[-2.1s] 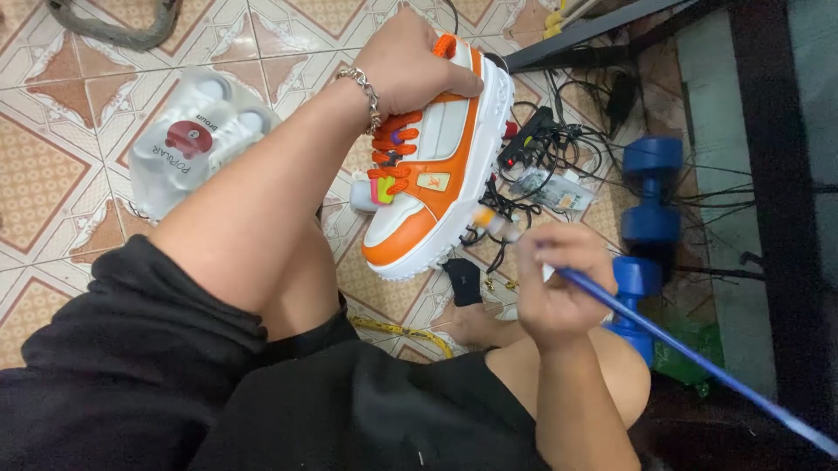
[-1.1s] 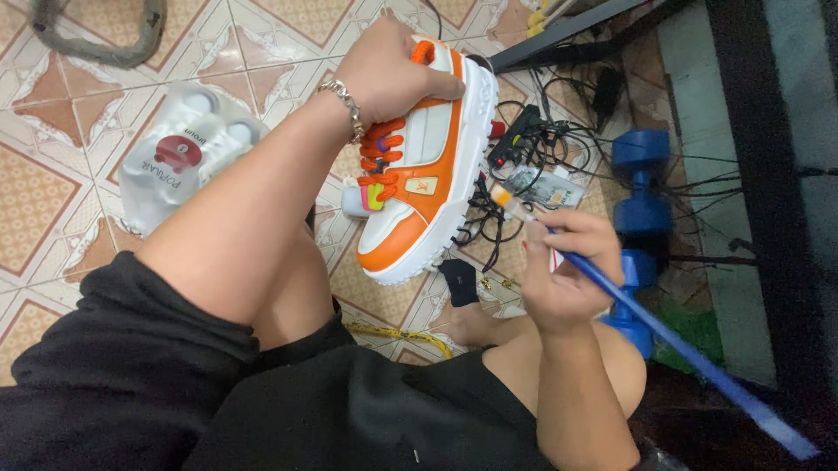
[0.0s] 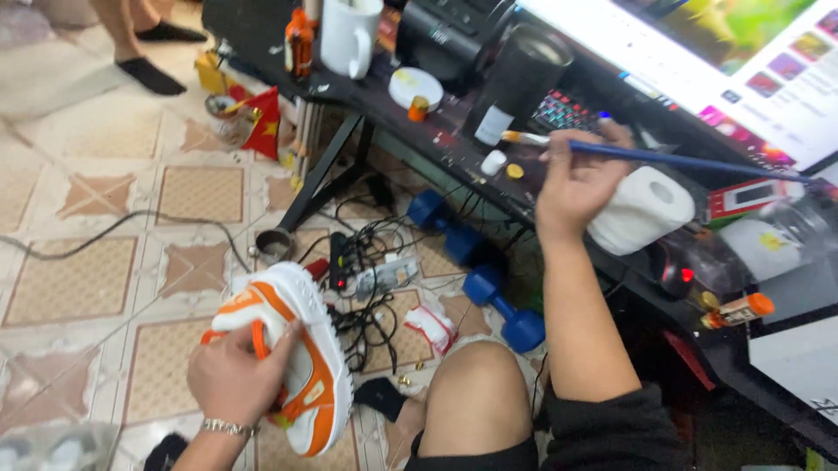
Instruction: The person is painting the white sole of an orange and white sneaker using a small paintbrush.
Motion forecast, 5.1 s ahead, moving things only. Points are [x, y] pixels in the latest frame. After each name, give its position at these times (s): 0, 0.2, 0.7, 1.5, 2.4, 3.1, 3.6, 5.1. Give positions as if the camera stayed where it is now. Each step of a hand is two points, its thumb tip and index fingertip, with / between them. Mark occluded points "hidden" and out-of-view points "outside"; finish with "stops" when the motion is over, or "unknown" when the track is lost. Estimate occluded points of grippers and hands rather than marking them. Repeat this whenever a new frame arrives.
orange and white sneaker: [299, 360] [309, 355] [308, 369] [308, 368] [301, 332] [276, 332] stops
blue-handled paintbrush: [661, 158] [639, 150] [613, 127] [607, 129] [521, 231] [440, 328] [439, 346] [445, 328]
left hand: [294, 324]/[258, 371] [295, 326]/[261, 375] [304, 331]/[271, 376] [302, 332]/[273, 372] [285, 279]/[255, 311] [254, 271]/[238, 283] [249, 277]/[245, 284] [268, 282]/[238, 296]
right hand: [558, 138]/[607, 125] [549, 143]/[584, 121] [531, 142]/[549, 120] [523, 143]/[544, 123] [482, 206]/[502, 217] [364, 355]/[385, 340] [350, 372]/[370, 364] [355, 344]/[369, 338]

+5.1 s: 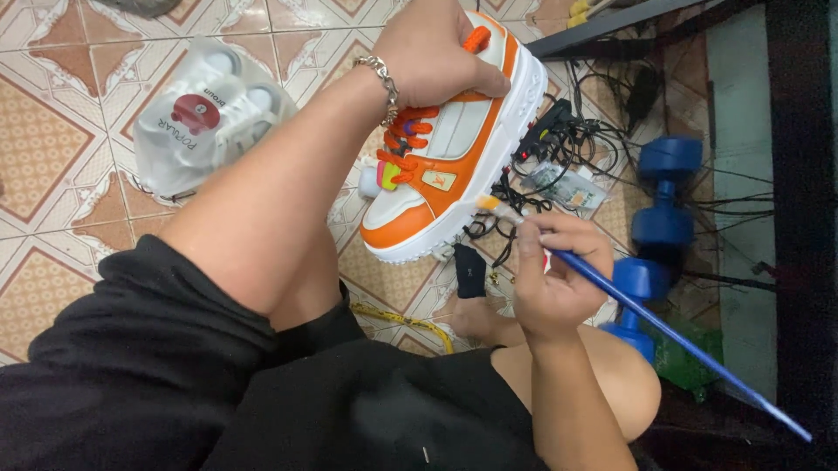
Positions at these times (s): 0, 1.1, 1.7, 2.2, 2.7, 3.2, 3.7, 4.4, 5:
blue-handled paintbrush: [644, 314] [632, 282] [633, 276] [632, 297] [623, 308] [604, 317] [646, 307] [635, 304] [656, 309]
left hand: [497, 89]/[458, 75] [502, 110]/[459, 104] [502, 112]/[464, 103] [503, 110]/[465, 103] [502, 107]/[463, 102] [501, 111]/[463, 105] [497, 113]/[453, 101] [492, 108]/[448, 100] [489, 106]/[446, 105]
right hand: [527, 230]/[552, 242] [507, 234]/[538, 240] [505, 224]/[534, 230] [500, 224]/[527, 231] [500, 219]/[525, 231] [499, 215]/[526, 231] [528, 224]/[555, 237] [507, 239]/[533, 250] [535, 231]/[558, 245]

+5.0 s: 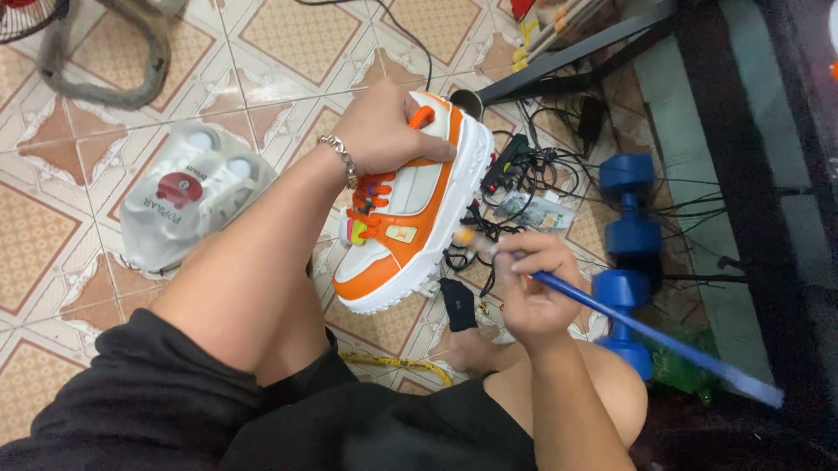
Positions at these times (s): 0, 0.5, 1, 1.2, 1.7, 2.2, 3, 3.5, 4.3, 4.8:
orange and white sneaker: [416, 203] [417, 207] [436, 222] [444, 213] [425, 237] [426, 232] [439, 209] [428, 204] [429, 210] [429, 211]
blue-handled paintbrush: [618, 317] [715, 346] outside outside outside outside [770, 291] [597, 308] [596, 323] [588, 323]
left hand: [443, 153]/[406, 157] [447, 165]/[399, 176] [443, 206]/[420, 201] [447, 204]/[428, 198] [444, 182]/[406, 204] [440, 179]/[397, 208] [475, 121]/[435, 157] [465, 111]/[430, 143] [464, 115]/[435, 125] [469, 116]/[434, 138]
right hand: [501, 258]/[522, 269] [662, 239]/[667, 274] outside outside outside outside [696, 232]/[720, 247] [505, 268]/[529, 274] [501, 264]/[524, 277] [484, 274]/[509, 284]

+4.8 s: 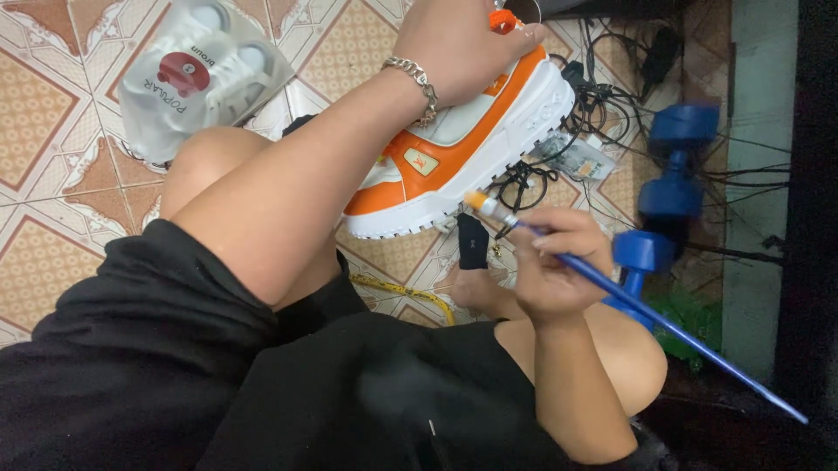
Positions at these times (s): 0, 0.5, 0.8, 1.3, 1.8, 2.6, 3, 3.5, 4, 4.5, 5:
orange and white sneaker: [461, 144] [463, 147] [459, 147] [461, 152] [459, 154] [455, 160] [456, 161] [457, 162] [456, 161] [439, 144] [431, 164]
blue-handled paintbrush: [634, 305] [660, 295] [648, 297] [630, 294] [632, 287] [626, 301] [598, 302] [549, 306] [568, 303] outside outside
left hand: [537, 26]/[484, 52] [536, 35]/[494, 36] [535, 39]/[492, 32] [538, 52]/[488, 70] [539, 55]/[478, 75] [527, 69]/[472, 85] [530, 69]/[475, 75] [529, 73]/[471, 89] [533, 72]/[469, 101] [479, 50]/[423, 91] [462, 91]/[415, 139]
right hand: [518, 230]/[548, 247] [567, 198]/[592, 220] [552, 200]/[575, 218] [502, 223]/[532, 238] [526, 200]/[547, 216] [525, 208]/[551, 225] [515, 195]/[538, 211] [498, 194]/[512, 204] [500, 193]/[516, 209] outside outside

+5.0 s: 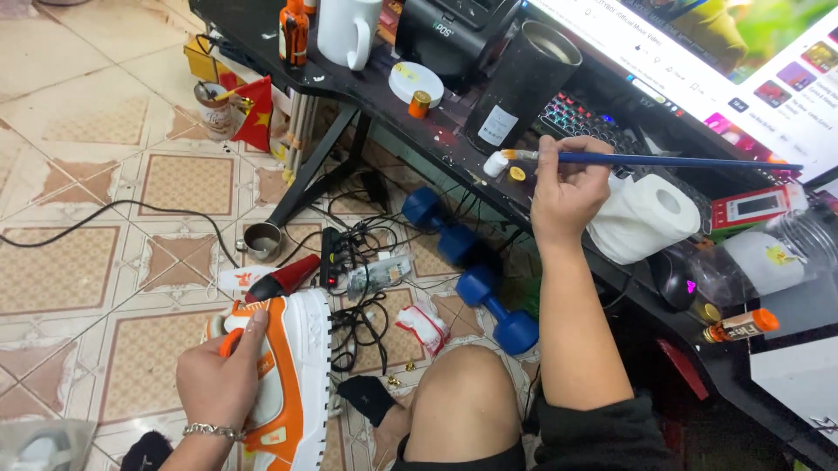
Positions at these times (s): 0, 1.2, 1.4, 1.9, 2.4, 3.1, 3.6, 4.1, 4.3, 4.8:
orange and white sneaker: [281, 379] [289, 394] [302, 368] [291, 347] stops
blue-handled paintbrush: [651, 161] [652, 167] [586, 210] [453, 328] [430, 357] [430, 382] [422, 392] [428, 383] [426, 377] [415, 394]
left hand: [259, 317]/[254, 376] [265, 324]/[252, 376] [279, 290]/[264, 342] [265, 272]/[260, 322] [255, 274]/[258, 326] [259, 273]/[257, 329] [261, 274]/[258, 328] [263, 275]/[259, 323] [271, 276]/[259, 325] [274, 275]/[261, 322]
right hand: [546, 142]/[567, 145] [554, 142]/[574, 145] [552, 175]/[570, 189] [363, 324]/[397, 329] [341, 342]/[359, 342] [336, 350]/[351, 353] [335, 353]/[350, 361] [335, 354]/[348, 359] [334, 347]/[347, 354] [325, 356]/[339, 364]

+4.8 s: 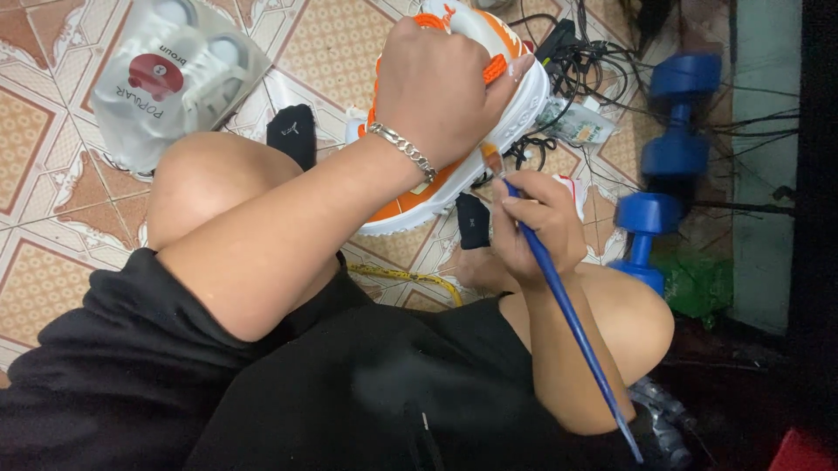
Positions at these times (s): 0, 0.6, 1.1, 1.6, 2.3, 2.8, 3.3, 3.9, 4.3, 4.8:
blue-handled paintbrush: [563, 301] [559, 298] [573, 306] [576, 301] [594, 300] [604, 304] [580, 293] [574, 288] [614, 282] [660, 224]
left hand: [522, 48]/[458, 91] [521, 45]/[456, 88] [520, 42]/[456, 90] [515, 21]/[457, 78] [506, 20]/[474, 32] [509, 20]/[480, 31] [519, 29]/[458, 84] [520, 45]/[460, 85] [520, 39]/[459, 76] [518, 35]/[457, 79]
right hand: [495, 184]/[513, 208] [494, 185]/[511, 207] [497, 189]/[515, 211] [501, 193]/[522, 212] [512, 192]/[537, 216] [523, 191]/[548, 217] [511, 178]/[531, 202] [497, 175]/[514, 191] [526, 180]/[546, 197] [538, 165]/[564, 171]

